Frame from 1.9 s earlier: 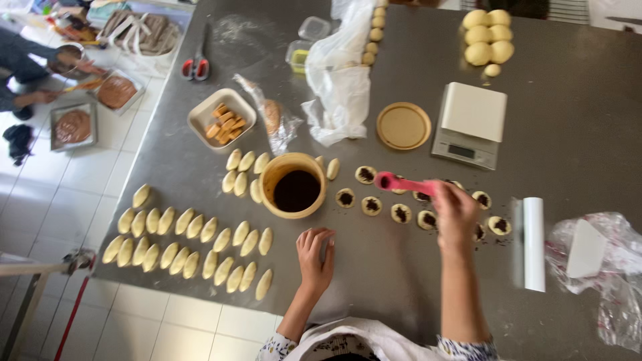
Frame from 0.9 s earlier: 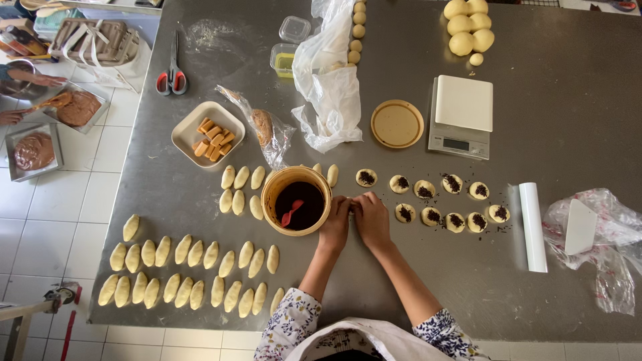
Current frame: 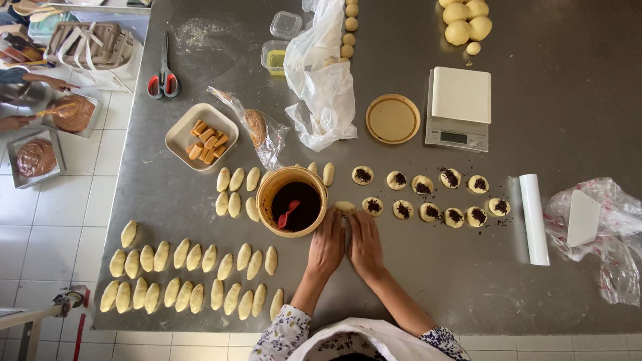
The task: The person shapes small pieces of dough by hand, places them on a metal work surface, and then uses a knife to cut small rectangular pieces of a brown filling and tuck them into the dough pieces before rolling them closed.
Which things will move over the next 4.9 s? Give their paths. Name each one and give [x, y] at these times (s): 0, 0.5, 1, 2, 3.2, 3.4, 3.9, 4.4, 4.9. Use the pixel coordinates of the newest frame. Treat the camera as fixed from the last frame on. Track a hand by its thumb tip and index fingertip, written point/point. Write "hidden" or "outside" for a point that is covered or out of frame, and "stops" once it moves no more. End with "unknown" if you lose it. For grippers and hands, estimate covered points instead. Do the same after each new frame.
chocolate-filled dough piece: [344, 208] [346, 213] [345, 218] [332, 247] [514, 225] [467, 229] [330, 257] hidden hidden
left hand: [342, 230]/[337, 211] [342, 240]/[343, 218] [334, 223]/[330, 198] [330, 254]/[329, 239] [355, 254]/[354, 237] [344, 258]/[341, 239] [326, 263]/[324, 246] [367, 181]/[366, 160] [363, 180]/[367, 173]
right hand: [350, 228]/[350, 211] [349, 234]/[347, 218] [357, 231]/[353, 196] [331, 244]/[331, 232] [508, 227]/[519, 219] [473, 229]/[480, 221] [331, 255]/[335, 242] [371, 165]/[370, 157] [373, 180]/[370, 174]

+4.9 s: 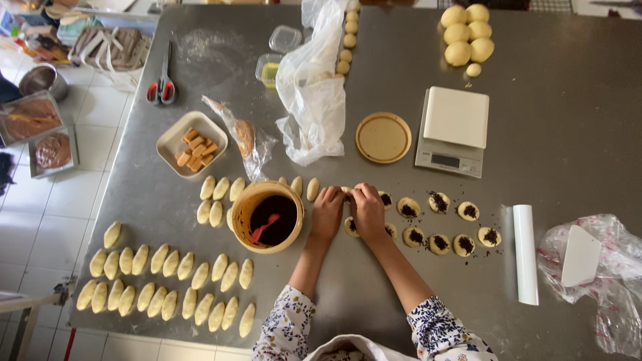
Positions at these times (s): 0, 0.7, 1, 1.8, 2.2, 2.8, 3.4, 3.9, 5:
chocolate-filled dough piece: [347, 193] [346, 195] [344, 197] [351, 230] [359, 274] [329, 277] hidden hidden [323, 277]
chocolate-filled dough piece: [352, 227] [352, 227] [352, 227] [352, 227] [352, 227] [352, 227] [355, 226] [358, 231] [357, 240]
left hand: [343, 199]/[346, 192] [342, 215]/[344, 199] [338, 213]/[342, 197] [343, 234]/[354, 224] [353, 283]/[352, 261] [305, 288]/[304, 274] [336, 262]/[334, 251] [352, 239]/[355, 232] [354, 268]/[355, 246]
right hand: [353, 199]/[350, 193] [348, 216]/[348, 197] [349, 217]/[348, 197] [360, 232]/[349, 204] [358, 289]/[368, 250] [324, 284]/[330, 267] [360, 220]/[362, 210] [363, 241]/[359, 230] [363, 264]/[360, 246]

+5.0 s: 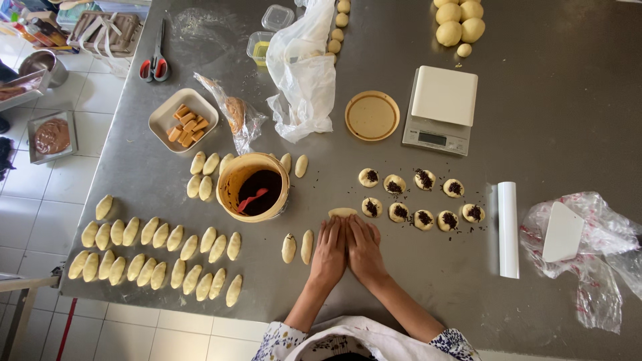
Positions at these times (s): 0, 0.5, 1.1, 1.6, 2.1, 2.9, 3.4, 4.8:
chocolate-filled dough piece: [343, 214] [344, 229] [328, 245] stops
chocolate-filled dough piece: [371, 208] [371, 208] [371, 208] [384, 204] [372, 210] [375, 217] [368, 249] [332, 178]
left hand: [341, 243]/[343, 221] [336, 244]/[336, 216] [313, 268]/[315, 258] [371, 207]/[378, 193] [363, 240]/[367, 219] [369, 228]/[367, 206] [354, 259]/[359, 237] [306, 262]/[297, 246]
right hand: [351, 240]/[347, 221] [351, 243]/[351, 214] [323, 245]/[331, 232] [381, 209]/[383, 202] [374, 240]/[373, 223] [382, 227]/[383, 211] [364, 258]/[374, 229] [330, 182]/[333, 175]

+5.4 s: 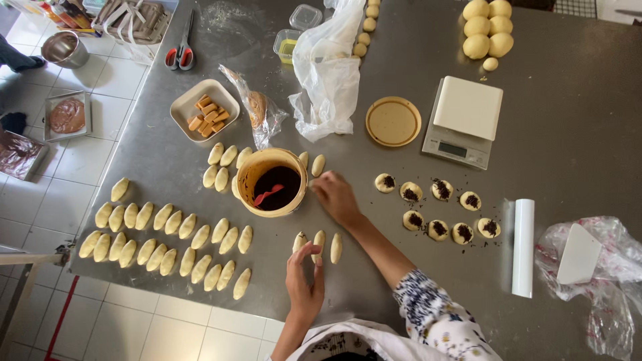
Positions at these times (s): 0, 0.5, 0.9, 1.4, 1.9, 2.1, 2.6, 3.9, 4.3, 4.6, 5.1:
chocolate-filled dough piece: [315, 183] [363, 240] [363, 250] stops
chocolate-filled dough piece: [385, 183] [385, 183] [385, 183] [388, 185] [382, 179] [384, 184] [379, 190] [367, 205] [376, 250] [378, 254] [377, 261]
left hand: [317, 261]/[309, 243] [338, 259]/[337, 246] [355, 238]/[355, 225] [384, 182]/[389, 180] [372, 202]/[380, 183] [374, 196]/[378, 184] [367, 213]/[374, 198] [358, 202]/[362, 197] [370, 242]/[374, 232] [374, 242]/[374, 235] [402, 213]/[407, 206]
right hand: [315, 186]/[315, 180] [360, 234]/[366, 230] [373, 241]/[370, 235] [393, 186]/[394, 181] [379, 205]/[383, 184] [382, 205]/[385, 183] [372, 213]/[376, 197] [363, 211]/[368, 199] [368, 258]/[379, 250] [369, 266]/[380, 263] [410, 222]/[409, 213]

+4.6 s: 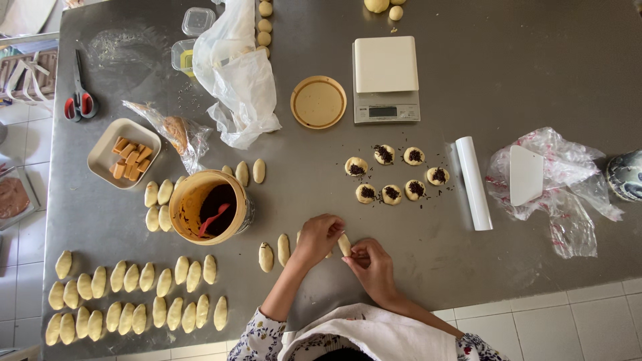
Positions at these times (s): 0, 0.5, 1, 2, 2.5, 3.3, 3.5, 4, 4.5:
chocolate-filled dough piece: [365, 194] [363, 196] [359, 194] [365, 204] [351, 225] [363, 196] [363, 238] [367, 235] [363, 241]
left hand: [342, 232]/[341, 225] [361, 194]/[363, 185] [357, 215]/[359, 200] [358, 211]/[355, 185] [345, 232]/[351, 213] [341, 215]/[342, 205] [359, 221]/[354, 212] [361, 214]/[361, 213] [389, 186]/[392, 181]
right hand: [344, 257]/[354, 250] [372, 199]/[369, 192] [365, 218]/[365, 204] [374, 208]/[376, 184] [351, 233]/[355, 216] [364, 202]/[364, 194] [364, 244]/[367, 235] [366, 246]/[370, 242] [402, 193]/[400, 188]

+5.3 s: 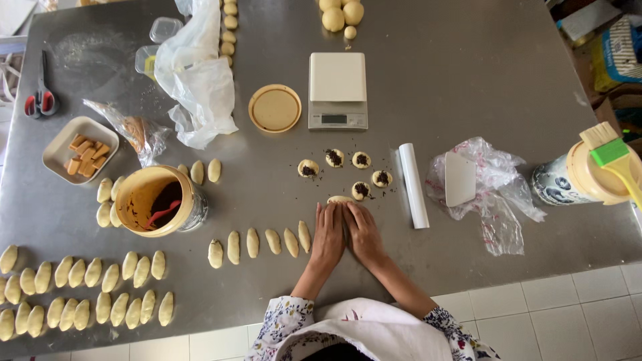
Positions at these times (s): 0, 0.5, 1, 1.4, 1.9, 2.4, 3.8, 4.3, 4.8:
chocolate-filled dough piece: [340, 202] [351, 206] [346, 223] [334, 187] [333, 240] stops
chocolate-filled dough piece: [308, 168] [308, 168] [308, 168] [308, 168] [308, 168] [318, 176] [317, 181] [316, 206] [328, 176]
left hand: [341, 229]/[339, 207] [341, 206]/[337, 179] [333, 224]/[333, 212] [293, 223]/[291, 214] [310, 226]/[309, 212] [313, 175]/[315, 168] [312, 190]/[309, 163] [290, 198]/[289, 182] [263, 223]/[260, 211]
right hand: [350, 226]/[347, 211] [361, 205]/[353, 180] [348, 226]/[345, 213] [335, 193]/[335, 184] [330, 224]/[332, 216] [321, 175]/[321, 170] [331, 188]/[319, 161] [318, 207]/[313, 186] [329, 179]/[328, 172]

